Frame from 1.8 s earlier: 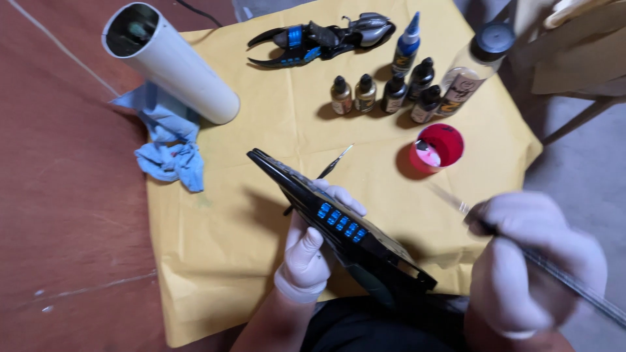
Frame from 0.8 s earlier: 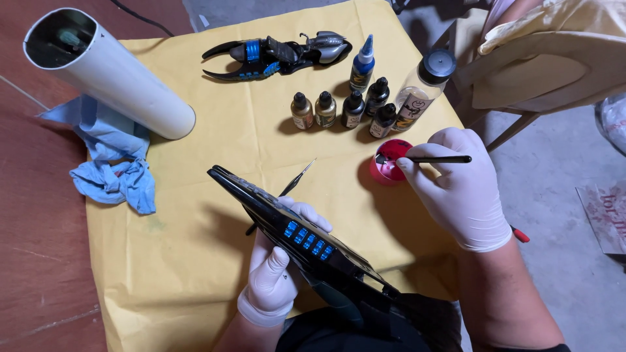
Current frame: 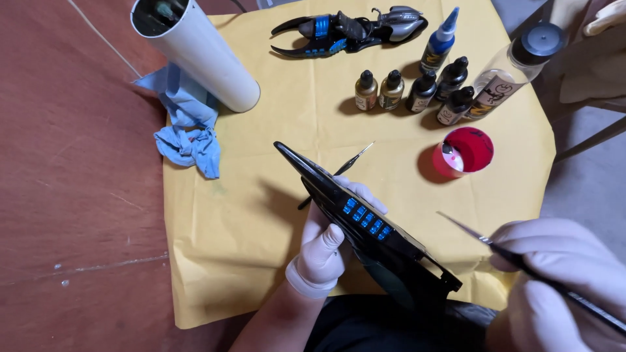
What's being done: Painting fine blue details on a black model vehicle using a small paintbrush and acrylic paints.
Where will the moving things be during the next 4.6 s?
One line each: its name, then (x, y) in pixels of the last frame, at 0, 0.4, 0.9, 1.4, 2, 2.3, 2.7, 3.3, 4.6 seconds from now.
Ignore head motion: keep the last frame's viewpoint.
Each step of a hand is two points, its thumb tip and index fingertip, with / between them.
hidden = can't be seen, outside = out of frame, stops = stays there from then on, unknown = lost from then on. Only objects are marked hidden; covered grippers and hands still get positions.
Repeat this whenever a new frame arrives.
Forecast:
long black-handled paintbrush: (536, 272) (486, 291) (470, 298) (463, 297) (458, 296) (456, 295) (456, 295) (456, 295) (480, 300)
right hand: (532, 275)/(532, 254) (449, 274)/(454, 257) (432, 279)/(432, 265) (423, 269)/(426, 259) (421, 271)/(422, 258) (419, 273)/(422, 258) (420, 273)/(422, 260) (418, 272)/(421, 258) (448, 285)/(444, 270)

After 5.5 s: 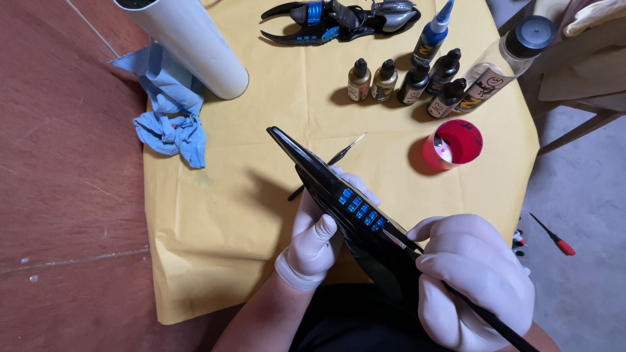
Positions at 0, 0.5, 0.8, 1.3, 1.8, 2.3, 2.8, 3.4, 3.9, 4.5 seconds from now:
long black-handled paintbrush: (458, 294) (453, 295) (453, 294) (453, 296) (453, 296) (452, 297) (456, 296) (468, 297) (478, 289) (469, 280)
right hand: (424, 270)/(424, 264) (424, 265)/(421, 263) (422, 265)/(421, 262) (421, 261)/(420, 261) (423, 260)/(421, 262) (423, 261)/(421, 263) (426, 265)/(422, 262) (431, 269)/(429, 263) (450, 277)/(449, 261) (426, 249)/(431, 248)

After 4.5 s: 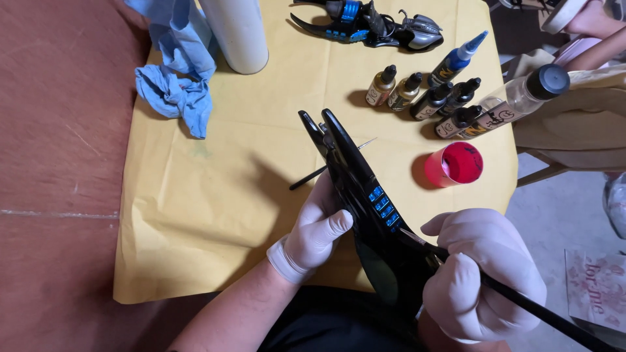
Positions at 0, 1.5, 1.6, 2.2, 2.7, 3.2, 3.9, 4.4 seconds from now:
large black model vehicle with blue vents: (376, 219) (374, 217) (374, 217) (374, 217) (374, 217) (364, 218) (331, 224) (254, 221)
long black-handled paintbrush: (499, 286) (491, 281) (491, 282) (490, 280) (490, 280) (554, 300) (497, 241) (490, 245)
left hand: (347, 215)/(355, 161) (347, 215)/(355, 162) (347, 214)/(355, 162) (346, 215)/(354, 161) (346, 215)/(355, 161) (339, 207)/(357, 169) (320, 199)/(343, 171) (258, 175)/(280, 161)
right hand: (462, 253)/(458, 253) (449, 243)/(448, 245) (448, 244)/(446, 246) (448, 243)/(446, 243) (450, 245)/(449, 244) (583, 320)/(553, 287) (481, 235)/(472, 232) (474, 241)/(467, 234)

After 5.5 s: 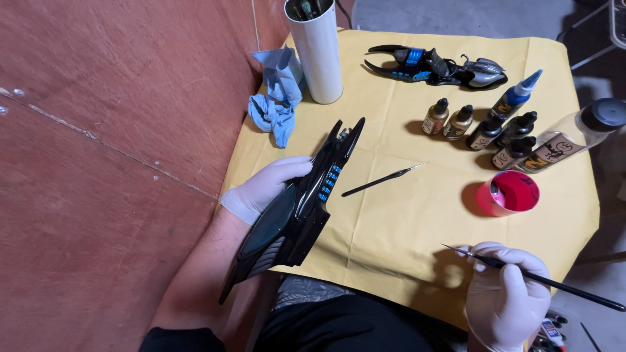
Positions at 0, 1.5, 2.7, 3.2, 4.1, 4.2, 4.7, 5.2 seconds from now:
large black model vehicle with blue vents: (301, 205) (284, 199) (286, 199) (285, 199) (284, 196) (284, 197) (310, 197) (333, 228)
long black-handled paintbrush: (533, 277) (504, 265) (505, 267) (505, 268) (511, 268) (513, 270) (529, 293) (425, 259)
left hand: (312, 182)/(322, 181) (298, 162)/(312, 162) (296, 160)/(312, 158) (297, 160)/(312, 160) (292, 159)/(312, 152) (291, 160)/(308, 155) (280, 187)/(284, 126) (294, 227)/(318, 161)
right hand: (502, 264)/(502, 259) (500, 271)/(501, 260) (497, 268)/(499, 258) (498, 267)/(499, 259) (492, 263)/(494, 256) (491, 262)/(491, 255) (508, 284)/(506, 255) (419, 317)/(393, 203)

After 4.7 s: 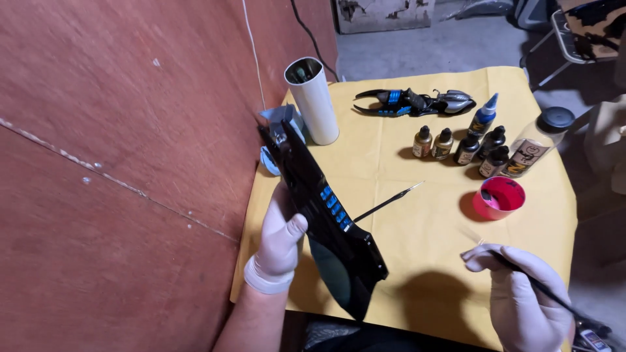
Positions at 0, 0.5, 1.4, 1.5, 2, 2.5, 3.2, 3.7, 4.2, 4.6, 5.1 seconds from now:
large black model vehicle with blue vents: (328, 223) (352, 242) (364, 223) (365, 223) (360, 228) (383, 207) (380, 217) (391, 207) (408, 208) stops
long black-handled paintbrush: (533, 282) (432, 258) (463, 282) (455, 291) (465, 284) (455, 290) (473, 301) (594, 249) (548, 200) (534, 196) (540, 197)
left hand: (303, 216)/(298, 169) (321, 243)/(332, 190) (347, 261)/(357, 203) (365, 265)/(365, 214) (362, 258)/(365, 232) (381, 260)/(388, 205) (378, 257)/(407, 216) (374, 231)/(411, 216) (394, 226)/(423, 223) (395, 221)/(426, 223) (390, 224)/(420, 219)
right hand: (514, 277)/(506, 251) (435, 303)/(398, 218) (386, 283)/(459, 266) (383, 279)/(449, 283) (411, 286)/(457, 249) (401, 279)/(436, 273) (417, 295)/(458, 286) (567, 233)/(575, 218) (530, 195)/(525, 189) (519, 190)/(515, 188) (528, 193)/(522, 192)

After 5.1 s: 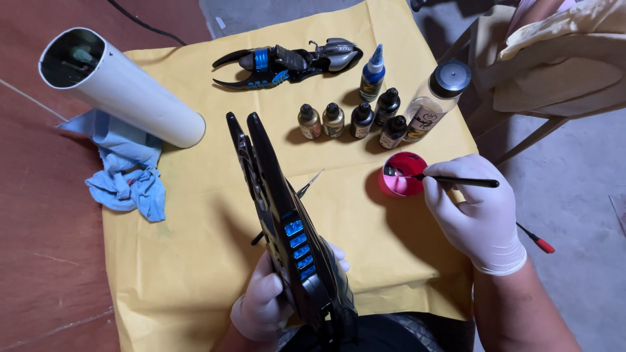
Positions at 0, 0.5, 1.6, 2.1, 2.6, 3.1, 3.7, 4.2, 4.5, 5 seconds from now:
large black model vehicle with blue vents: (295, 237) (298, 238) (266, 234) (262, 233) (266, 230) (264, 231) (265, 230) stops
long black-handled paintbrush: (445, 179) (488, 198) (357, 346) (366, 341) (362, 340) (359, 340) (359, 339) (360, 341) stops
left hand: (278, 282)/(321, 244) (274, 283)/(317, 243) (263, 285)/(304, 246) (261, 287)/(300, 244) (267, 280)/(300, 245) (264, 282)/(301, 242) (268, 280)/(302, 246) (275, 275)/(304, 246) (272, 275)/(303, 245) (280, 273)/(305, 251)
right hand: (432, 175)/(426, 176) (461, 188)/(453, 183) (307, 303)/(308, 288) (303, 278)/(301, 278) (299, 280)/(295, 274) (298, 279)/(294, 273) (299, 279)/(295, 273) stops

